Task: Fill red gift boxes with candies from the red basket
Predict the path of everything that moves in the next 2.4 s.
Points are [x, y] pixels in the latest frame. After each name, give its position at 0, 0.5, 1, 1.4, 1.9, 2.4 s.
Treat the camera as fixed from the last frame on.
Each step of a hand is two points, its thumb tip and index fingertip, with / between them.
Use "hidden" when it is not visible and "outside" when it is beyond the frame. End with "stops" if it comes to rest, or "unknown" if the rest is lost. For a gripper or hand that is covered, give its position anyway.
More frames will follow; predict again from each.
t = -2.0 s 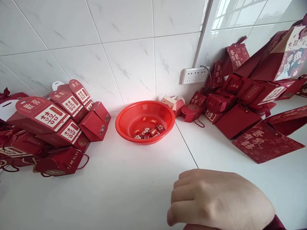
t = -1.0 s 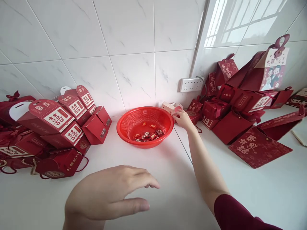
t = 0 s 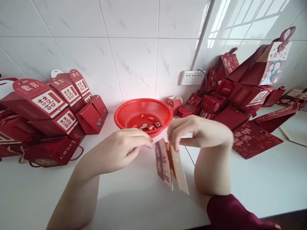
red and white gift box with cartoon couple: [169, 165] [142, 168] [143, 168] [137, 176] [128, 189] [126, 194]
left hand: [138, 146]/[152, 148] [142, 161]/[150, 147] [138, 174]/[139, 159] [141, 173]/[140, 156] [143, 166]/[143, 154] [142, 161]/[140, 154]
right hand: [183, 143]/[181, 152] [153, 147]/[151, 148] [156, 159]/[160, 158] [151, 165]/[161, 161] [148, 171]/[150, 168] [145, 170]/[149, 168]

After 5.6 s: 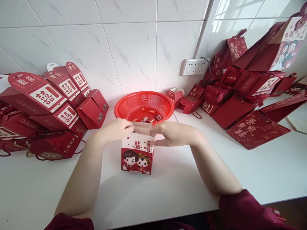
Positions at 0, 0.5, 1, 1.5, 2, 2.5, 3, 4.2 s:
red and white gift box with cartoon couple: [138, 152] [138, 147] [132, 147] [133, 146] [136, 149] [146, 153] [151, 151] [150, 144]
bunch of dark red wrapped candies: hidden hidden hidden [158, 120] [151, 100] [156, 131] [164, 108] hidden
right hand: [152, 144]/[154, 143] [157, 129]/[152, 130] [153, 118]/[155, 117] [152, 116]/[153, 114] [150, 108]/[150, 103] [158, 142]/[142, 126] [166, 114]/[158, 96] [154, 119]/[151, 120]

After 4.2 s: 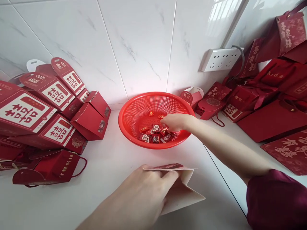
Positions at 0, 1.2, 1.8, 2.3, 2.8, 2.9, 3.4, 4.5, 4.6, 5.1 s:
red and white gift box with cartoon couple: [178, 187] [177, 188] [174, 176] [177, 179] outside outside outside outside outside [190, 217]
red candy packet with checkered ends: hidden [165, 135] [171, 144] [178, 141] [198, 206] [195, 210] [186, 196] [163, 163] [160, 161] [163, 159]
left hand: [173, 194]/[188, 194] [172, 192]/[185, 192] [172, 186]/[182, 172] [178, 183]/[193, 183] [187, 227]/[176, 213] [182, 221]/[173, 217] [167, 201]/[162, 210] [157, 170]/[156, 164] [161, 168]/[156, 160] [171, 164]/[162, 170]
right hand: [170, 130]/[165, 131] [171, 140]/[169, 141] [175, 150]/[167, 148] [179, 145]/[183, 148] [219, 201]/[198, 218] unknown

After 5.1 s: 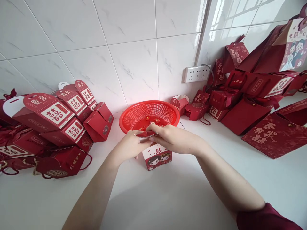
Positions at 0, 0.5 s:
red candy packet with checkered ends: [146, 134] [157, 135]
left hand: [154, 140]/[149, 148] [145, 156]/[149, 144]
right hand: [155, 137]/[154, 138] [165, 139]/[161, 139]

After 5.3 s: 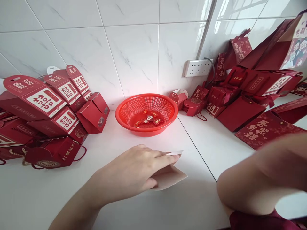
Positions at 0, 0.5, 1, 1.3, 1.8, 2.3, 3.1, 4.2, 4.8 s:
red and white gift box with cartoon couple: [166, 172] [164, 177] [152, 160] [152, 157] [151, 150] [151, 150] [149, 152] [156, 147] [156, 152]
shiny red and gold candy packet: hidden hidden hidden [151, 109] [164, 119] [148, 123] hidden [170, 171] [171, 169]
left hand: [158, 182]/[181, 161] [157, 184]/[181, 164] [153, 152]/[165, 154] [150, 141]/[162, 145] [150, 110]/[152, 123] [151, 128]/[148, 134] [140, 153]/[145, 158] [153, 144]/[152, 153] unknown

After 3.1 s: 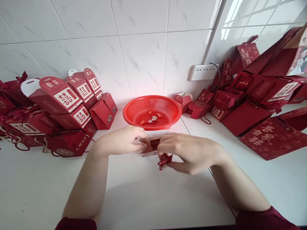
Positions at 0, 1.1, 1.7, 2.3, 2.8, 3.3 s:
red and white gift box with cartoon couple: [152, 146] [158, 141] [158, 145] [158, 147] [157, 147] [154, 142]
shiny red and gold candy packet: hidden [169, 161] [170, 160] [163, 139] [159, 139] hidden
left hand: [144, 145]/[149, 151] [156, 139]/[154, 147] unknown

